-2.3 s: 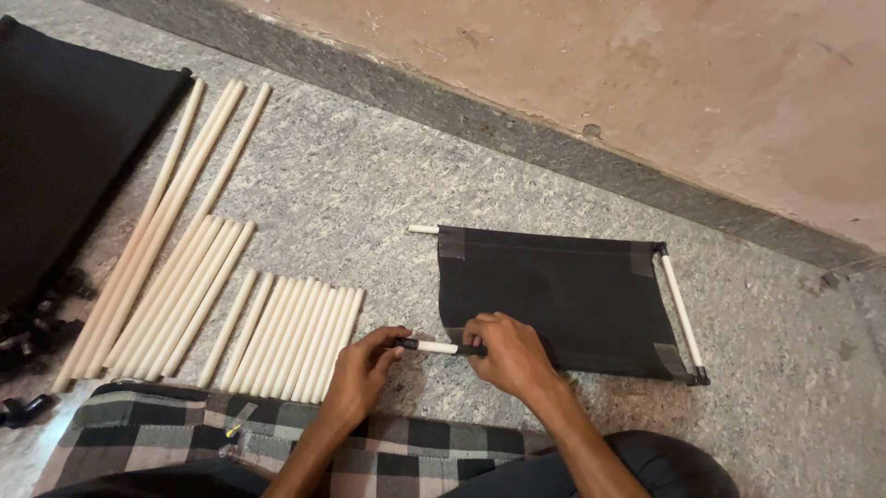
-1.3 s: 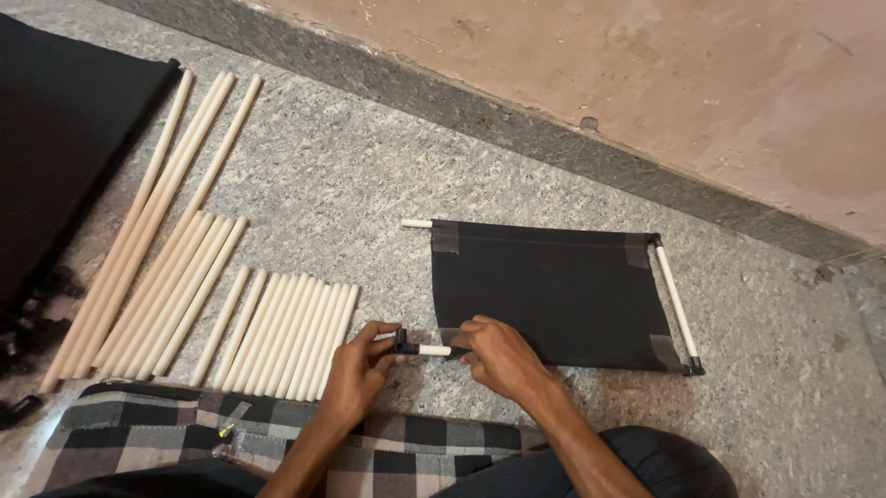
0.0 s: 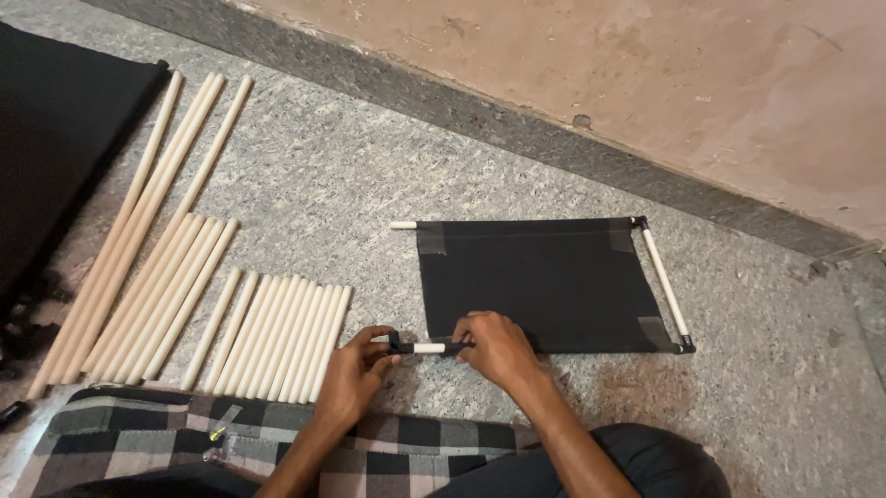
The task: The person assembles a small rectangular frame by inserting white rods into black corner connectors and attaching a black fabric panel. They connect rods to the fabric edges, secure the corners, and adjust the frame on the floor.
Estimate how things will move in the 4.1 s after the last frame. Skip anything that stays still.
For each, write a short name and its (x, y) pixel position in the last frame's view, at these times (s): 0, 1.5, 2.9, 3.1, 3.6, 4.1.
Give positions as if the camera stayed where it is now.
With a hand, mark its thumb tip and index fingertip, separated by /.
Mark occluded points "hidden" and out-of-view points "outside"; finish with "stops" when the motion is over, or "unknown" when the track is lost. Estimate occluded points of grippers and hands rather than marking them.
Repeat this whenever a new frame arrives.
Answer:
black fabric panel with white rods: (537, 285) (539, 287) (552, 299) (557, 300) (541, 309) (525, 296)
black corner connector: (397, 343) (390, 353) (398, 358) (398, 358) (399, 398) (404, 396)
black corner connector: hidden hidden hidden hidden (332, 297) (346, 283)
left hand: (392, 362)/(389, 331) (380, 365)/(383, 338) (24, 383)/(3, 405) (78, 381)/(42, 375) (337, 311)/(334, 299) (356, 299)/(355, 278)
right hand: (460, 360)/(457, 342) (454, 363)/(445, 349) (442, 373)/(443, 348) (440, 375)/(440, 354) (430, 392)/(431, 374) (426, 268)/(424, 229)

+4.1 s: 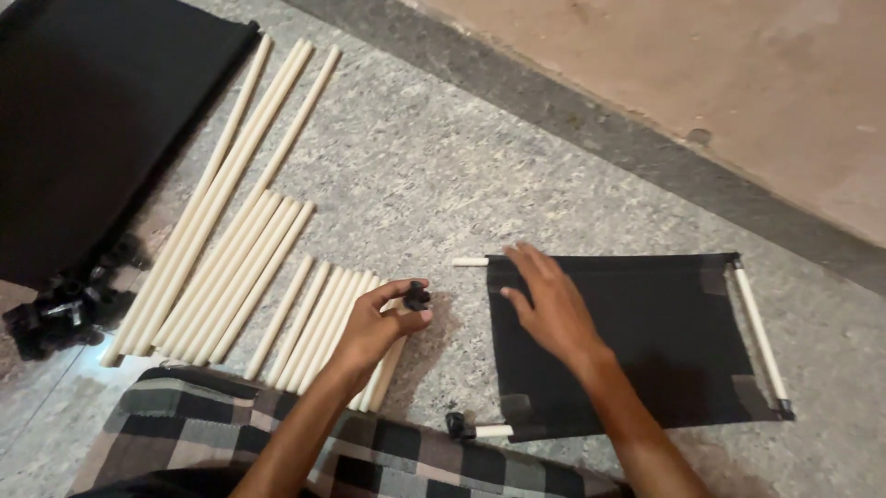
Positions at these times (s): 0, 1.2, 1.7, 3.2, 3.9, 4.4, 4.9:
black corner connector: (417, 296) (445, 278) (438, 275) (458, 277) stops
left hand: (428, 316)/(426, 290) (434, 274)/(453, 270) (449, 285)/(435, 273) (456, 297)/(447, 264) (467, 308)/(461, 277) (462, 305)/(460, 270) (464, 306)/(463, 270)
right hand: (507, 291)/(510, 247) (514, 291)/(502, 278) (525, 285)/(514, 273) (527, 285)/(517, 274) (531, 283)/(519, 272) (533, 280)/(520, 272) (530, 277)/(514, 267)

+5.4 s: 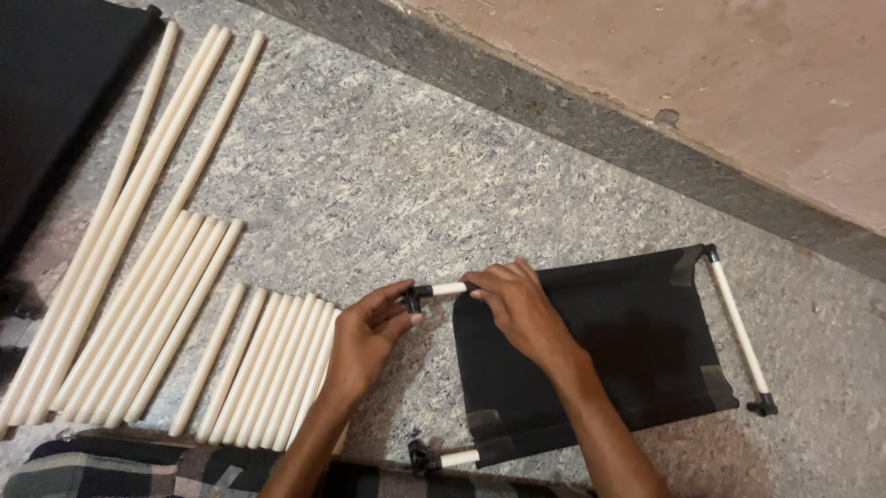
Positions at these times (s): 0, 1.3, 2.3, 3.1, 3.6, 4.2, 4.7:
black fabric panel with white rods: (592, 354) (591, 360) (593, 362) (592, 364) (590, 365) (609, 382) (588, 369)
black corner connector: (415, 296) (420, 300) (417, 284) (412, 280) (435, 283) stops
left hand: (413, 322)/(410, 285) (404, 323)/(409, 284) (412, 318)/(401, 277) (426, 331)/(400, 266) (444, 341)/(421, 274) (467, 440)/(456, 380) (393, 440)/(401, 425)
right hand: (478, 295)/(466, 280) (470, 300)/(465, 289) (466, 291)/(463, 276) (490, 280)/(492, 272) (493, 285)/(482, 278) (489, 342)/(484, 276) (636, 415)/(649, 382)

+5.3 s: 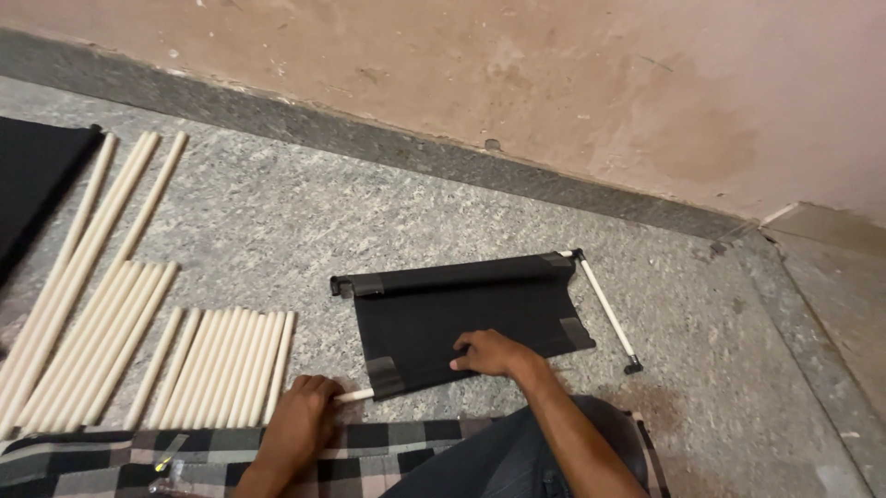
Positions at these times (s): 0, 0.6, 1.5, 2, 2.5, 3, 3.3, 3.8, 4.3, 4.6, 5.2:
black fabric panel with white rods: (468, 324) (467, 326) (466, 328) (468, 324) (463, 326) (468, 318) (455, 304) (425, 290) stops
black corner connector: hidden hidden hidden hidden hidden (360, 396) (324, 366) (287, 347) stops
black corner connector: (339, 285) (339, 285) (339, 285) (339, 285) (339, 285) (356, 267) (339, 245) (306, 214) stops
left hand: (336, 411)/(340, 391) (366, 410)/(372, 396) (370, 404)/(355, 383) (366, 404)/(350, 384) (347, 390)/(330, 372) (446, 398)/(452, 364) (411, 374)/(431, 352) (418, 366)/(429, 336) stops
right hand: (453, 366)/(456, 347) (461, 326)/(467, 304) (468, 317)/(477, 295) (598, 338)/(602, 318) (636, 356)/(632, 360) (637, 349)/(634, 353) (618, 344)/(615, 346) (574, 349)/(570, 351) (610, 439)/(624, 417) (606, 445)/(620, 425) (609, 389)/(622, 375)

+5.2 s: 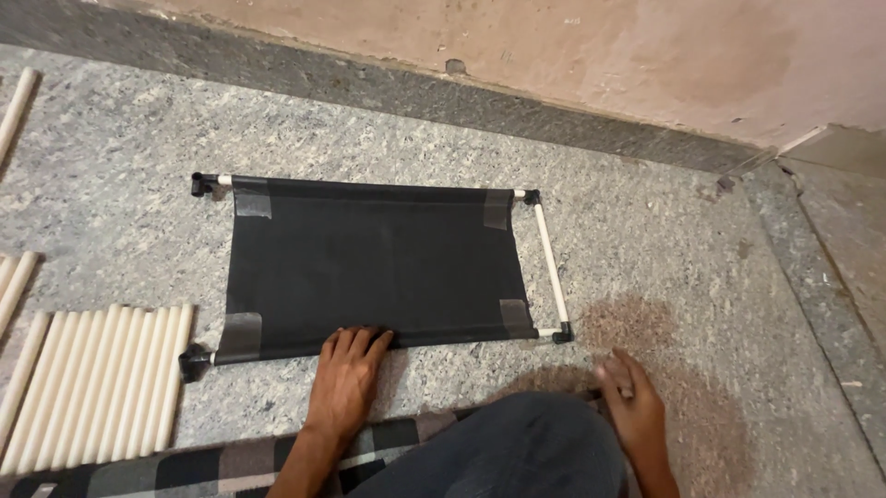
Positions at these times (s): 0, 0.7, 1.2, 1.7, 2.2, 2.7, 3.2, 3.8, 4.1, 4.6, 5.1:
black fabric panel with white rods: (377, 267) (373, 272) (366, 280) (366, 279) (362, 279) (378, 285) (375, 282) (391, 277) (389, 278) (372, 282) (382, 293)
black corner connector: (194, 362) (184, 360) (178, 375) (180, 369) (176, 355) (186, 397) (186, 380) (200, 370) (196, 376) (205, 374) (224, 385)
black corner connector: (202, 183) (208, 196) (198, 203) (198, 205) (195, 212) (187, 219) (168, 223) (190, 205) (190, 204) (204, 202) (210, 220)
left hand: (364, 361)/(387, 328) (413, 357)/(434, 330) (404, 363)/(430, 334) (407, 363)/(431, 335) (407, 365)/(432, 334) (359, 367)/(351, 350) (193, 407)/(176, 380) (216, 397)/(194, 363) (212, 388)/(203, 353) (220, 393)/(206, 353) (245, 399)/(237, 360)
right hand: (600, 373)/(616, 353) (587, 333)/(581, 333) (579, 335)/(574, 332) (584, 337)/(577, 334) (579, 343)/(579, 335) (585, 334)/(587, 327) (585, 333)/(590, 329) (585, 336)/(597, 331) (585, 334)/(593, 331) (598, 322)/(607, 317) (321, 363)/(314, 331)

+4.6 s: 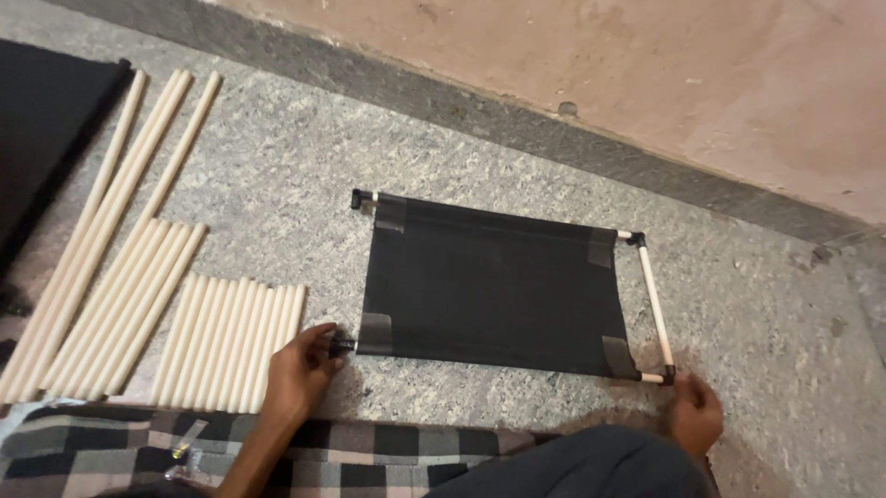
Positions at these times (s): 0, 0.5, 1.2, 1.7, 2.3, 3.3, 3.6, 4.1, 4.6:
black corner connector: (339, 343) (349, 355) (353, 355) (349, 360) (350, 357) (354, 358) (350, 358) (353, 371) (353, 371)
black corner connector: (360, 198) (364, 213) (353, 210) (340, 228) stops
left hand: (340, 363)/(332, 326) (354, 373)/(352, 338) (360, 376)/(350, 343) (333, 376)/(344, 348) (351, 372)/(354, 342) (356, 373)/(353, 346) (345, 368)/(345, 334) (158, 338)/(152, 312) (143, 319)/(129, 315)
right hand: (685, 368)/(694, 366) (459, 350)/(452, 322) (393, 374)/(391, 354) (394, 372)/(396, 371) (393, 374)/(392, 366) (398, 378)/(397, 358) (393, 383)/(393, 348) (411, 380)/(423, 342) (395, 363)/(410, 335)

